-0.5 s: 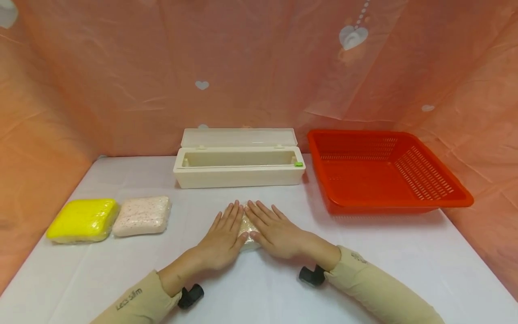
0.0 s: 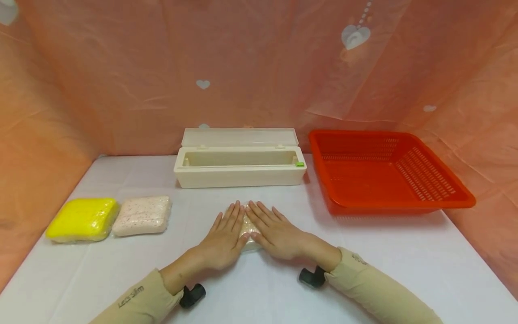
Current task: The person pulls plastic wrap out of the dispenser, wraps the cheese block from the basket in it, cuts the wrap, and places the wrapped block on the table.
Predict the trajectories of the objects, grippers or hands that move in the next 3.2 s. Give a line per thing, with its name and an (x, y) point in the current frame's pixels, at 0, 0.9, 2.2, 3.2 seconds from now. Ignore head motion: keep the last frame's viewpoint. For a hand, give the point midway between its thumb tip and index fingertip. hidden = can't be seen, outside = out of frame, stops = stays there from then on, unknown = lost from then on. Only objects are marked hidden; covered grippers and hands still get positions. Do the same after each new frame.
plastic-wrapped white cheese block: (248, 230) (250, 224) (231, 206) hidden
left hand: (243, 222) (248, 224) (207, 197) unknown

